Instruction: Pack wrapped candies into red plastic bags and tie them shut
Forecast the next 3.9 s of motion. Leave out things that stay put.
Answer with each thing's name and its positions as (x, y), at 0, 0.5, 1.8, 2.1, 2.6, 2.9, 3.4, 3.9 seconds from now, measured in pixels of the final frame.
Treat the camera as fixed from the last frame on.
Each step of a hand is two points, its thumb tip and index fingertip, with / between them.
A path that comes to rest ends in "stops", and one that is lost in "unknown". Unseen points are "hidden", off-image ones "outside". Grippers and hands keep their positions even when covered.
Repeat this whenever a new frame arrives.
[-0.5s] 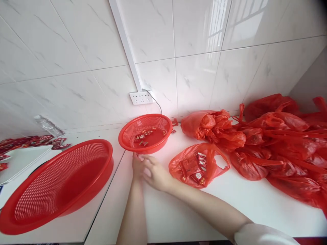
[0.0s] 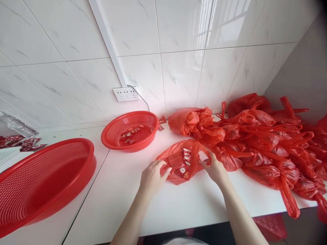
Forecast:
red plastic bag: (183, 161) (182, 159) (182, 157) (177, 158) (171, 160) (172, 157) (178, 165) (179, 169)
left hand: (168, 167)/(166, 165) (144, 143)/(141, 150) (166, 146)/(172, 142) (160, 144)/(161, 152) (156, 143)/(163, 144) (156, 145)/(161, 146) (163, 147)/(170, 150) (168, 148)/(176, 154)
right hand: (201, 159)/(205, 152) (210, 136)/(209, 140) (193, 139)/(190, 141) (183, 136)/(179, 139) (178, 161)/(176, 161) (179, 157)/(175, 156) (183, 153)/(184, 156) (177, 161)/(173, 158)

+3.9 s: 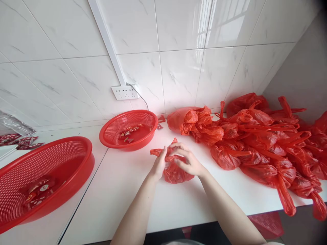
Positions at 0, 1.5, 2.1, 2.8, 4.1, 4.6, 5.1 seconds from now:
red plastic bag: (177, 167) (171, 167) (175, 164) (182, 160) (289, 127) hidden hidden
left hand: (166, 147)/(174, 153) (158, 144)/(163, 138) (170, 156)/(171, 152) (168, 148)/(171, 158) (170, 148)/(169, 152) (170, 150)/(169, 154) (174, 151)/(174, 145)
right hand: (175, 159)/(171, 157) (173, 163)/(169, 148) (176, 157)/(171, 149) (189, 144)/(189, 140) (280, 128)/(286, 120) (228, 116)/(226, 112) (192, 130)/(191, 126)

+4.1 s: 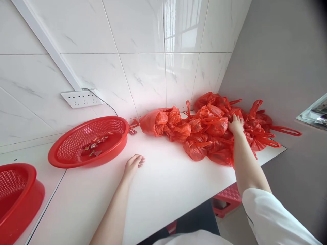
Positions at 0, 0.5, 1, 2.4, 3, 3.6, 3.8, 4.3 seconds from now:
red plastic bag: hidden hidden hidden (155, 157) (132, 172) (134, 171) (135, 166) (140, 173)
left hand: (144, 155)/(143, 159) (144, 157)/(144, 161) (148, 156)/(148, 151) (133, 149)/(132, 146) (110, 166)/(107, 174) (114, 181)/(107, 182) (134, 174)/(138, 173) (128, 183)/(127, 176)
right hand: (230, 120)/(233, 114) (190, 116)/(189, 112) (164, 132)/(163, 128) (172, 133)/(168, 133) (151, 162)/(147, 164) (155, 157)/(153, 154) (150, 161)/(147, 156) (162, 162)/(156, 161)

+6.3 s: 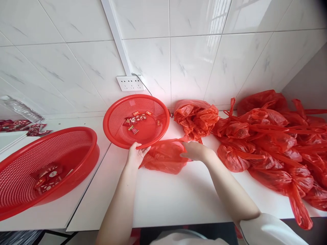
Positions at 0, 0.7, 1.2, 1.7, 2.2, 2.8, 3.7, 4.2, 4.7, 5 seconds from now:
small red plastic basket: (136, 122) (156, 108) (153, 109) (152, 108) (166, 110) (158, 108) (161, 109) (159, 108) (168, 109) (159, 108)
red plastic bag: (165, 157) (169, 164) stops
batch of wrapped candies: (136, 121) (164, 134) (163, 138) (157, 133) (164, 140) stops
left hand: (141, 144)/(140, 143) (158, 149)/(159, 145) (158, 148)/(160, 144) (156, 148)/(157, 144) (160, 150)/(161, 150) (158, 149)/(160, 146) (159, 150)/(161, 145) (158, 149)/(160, 146) (162, 151)/(164, 147) (158, 149)/(160, 146)
right hand: (183, 155)/(184, 152) (173, 143)/(173, 130) (172, 148)/(166, 145) (179, 145)/(167, 140) (176, 145)/(172, 143) (176, 145)/(167, 145) (173, 150)/(167, 148) (182, 145)/(167, 142) (170, 147)/(164, 138) (180, 150)/(166, 145)

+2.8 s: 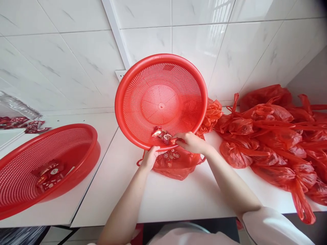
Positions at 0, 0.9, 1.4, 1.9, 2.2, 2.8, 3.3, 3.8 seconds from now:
small red plastic basket: (161, 103) (164, 104) (162, 103) (171, 105) (161, 103) (176, 106) (164, 106) (144, 101)
batch of wrapped candies: (165, 137) (166, 137) (167, 137) (167, 136) (166, 138) (170, 136) (174, 164) (174, 164)
left hand: (160, 146)/(162, 143) (161, 147)/(163, 142) (161, 146)/(162, 143) (164, 148)/(166, 143) (160, 146)/(162, 143) (166, 149)/(168, 149) (162, 146)/(164, 140) (153, 143)/(154, 141)
right hand: (179, 142)/(170, 141) (175, 147)/(169, 145) (185, 142)/(169, 139) (172, 143)/(166, 134) (183, 147)/(169, 142) (178, 137)/(169, 134) (174, 143)/(170, 143) (182, 138)/(172, 129)

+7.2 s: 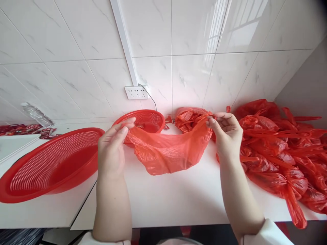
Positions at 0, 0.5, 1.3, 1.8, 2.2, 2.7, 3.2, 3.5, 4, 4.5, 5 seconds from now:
red plastic bag: (170, 151) (172, 154) (165, 150) (167, 155) (173, 145) (174, 145) (181, 150) (186, 153) (229, 146) (301, 125) (301, 124)
left hand: (127, 130)/(132, 127) (178, 137)/(176, 147) (172, 144)/(175, 139) (165, 137)/(169, 138) (162, 137)/(165, 137) (154, 134)/(158, 135) (154, 141)/(155, 145) (158, 142)/(160, 143) (157, 141)/(158, 138) (154, 141)/(155, 137) (160, 143)/(161, 141)
right hand: (211, 121)/(214, 117) (176, 139)/(170, 133) (178, 150)/(178, 147) (175, 135)/(171, 126) (190, 121)/(182, 126) (192, 121)/(185, 125) (208, 125)/(205, 127) (186, 145)/(188, 135) (233, 141)/(230, 138) (277, 115)/(282, 117) (217, 117)/(216, 116)

